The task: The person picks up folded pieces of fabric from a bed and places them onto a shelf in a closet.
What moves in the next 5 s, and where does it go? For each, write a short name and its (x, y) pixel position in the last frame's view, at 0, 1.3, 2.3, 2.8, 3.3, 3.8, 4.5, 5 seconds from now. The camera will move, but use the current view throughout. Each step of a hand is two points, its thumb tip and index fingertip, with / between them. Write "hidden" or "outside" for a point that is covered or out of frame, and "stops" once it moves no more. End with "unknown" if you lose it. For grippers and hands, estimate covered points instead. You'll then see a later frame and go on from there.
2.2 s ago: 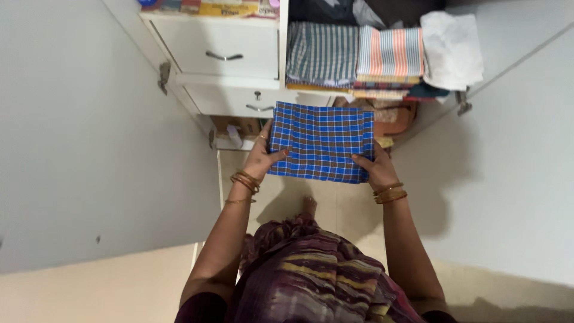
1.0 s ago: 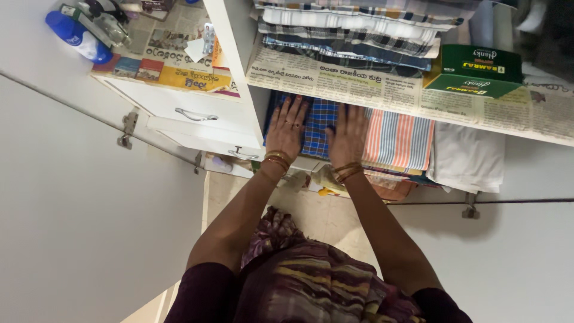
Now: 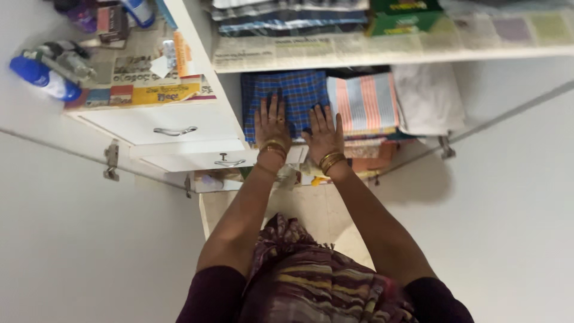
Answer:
left hand: (289, 123)/(281, 99) outside outside outside outside outside outside outside
right hand: (303, 134)/(313, 110) outside outside outside outside outside outside outside

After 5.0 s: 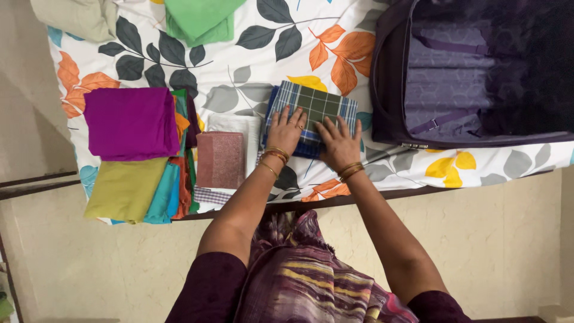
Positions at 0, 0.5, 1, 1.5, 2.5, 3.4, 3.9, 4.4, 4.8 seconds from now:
green plaid cloth with blue border: (314, 113) (308, 126) (173, 226) outside outside hidden outside outside hidden
left hand: (297, 126)/(304, 113) (295, 133)/(302, 116) (203, 188)/(205, 163) outside outside unknown
right hand: (326, 152)/(318, 124) (322, 139)/(314, 121) (236, 191)/(216, 173) outside outside unknown

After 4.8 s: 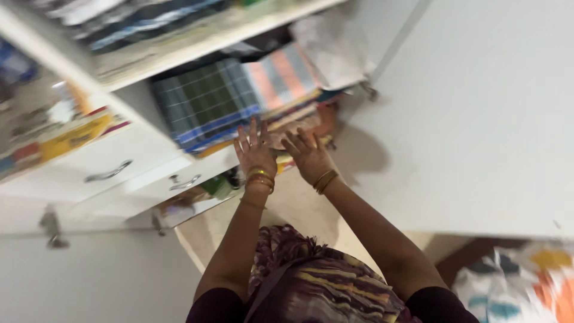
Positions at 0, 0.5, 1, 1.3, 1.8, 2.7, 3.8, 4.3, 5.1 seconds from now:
left hand: (275, 154)/(263, 121) (401, 226)/(415, 191) outside outside outside outside outside outside outside
right hand: (296, 158)/(284, 139) (409, 232)/(411, 210) outside outside outside outside outside outside outside

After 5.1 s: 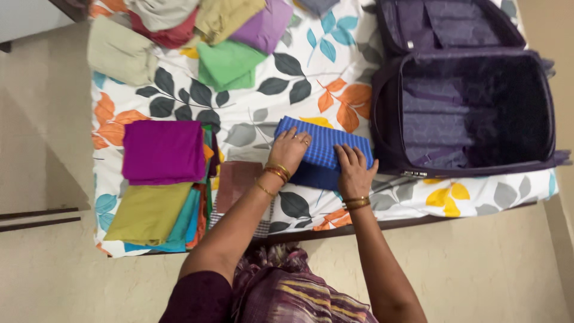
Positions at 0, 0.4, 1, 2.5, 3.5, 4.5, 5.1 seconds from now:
bright blue small-check cloth: (323, 146) (280, 187) (55, 322) outside outside outside outside
left hand: (302, 145)/(307, 137) (262, 180)/(270, 165) (69, 303)/(66, 280) outside outside outside outside
right hand: (346, 163)/(338, 146) (316, 191)/(305, 173) (148, 262)/(108, 261) outside outside outside outside

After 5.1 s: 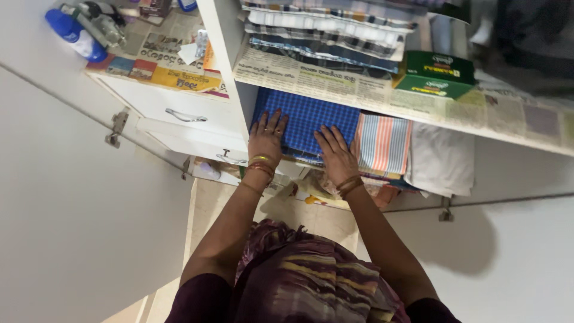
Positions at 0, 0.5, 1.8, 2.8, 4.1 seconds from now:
bright blue small-check cloth: (305, 124) (291, 119) hidden hidden hidden
left hand: (276, 137)/(285, 114) (275, 171)/(273, 140) outside outside outside
right hand: (321, 154)/(317, 134) (320, 192)/(320, 173) outside outside outside

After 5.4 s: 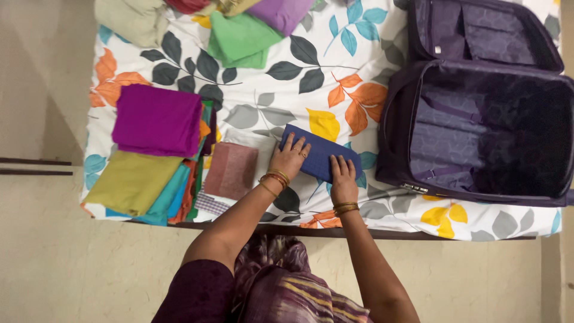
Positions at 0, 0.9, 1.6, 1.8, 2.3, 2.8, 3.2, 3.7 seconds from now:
navy blue folded cloth: (320, 154) (53, 196) outside outside outside outside outside outside
left hand: (300, 155)/(309, 145) (27, 225)/(18, 201) outside outside outside outside outside unknown
right hand: (338, 176)/(332, 156) (95, 202)/(53, 191) outside outside outside outside outside outside

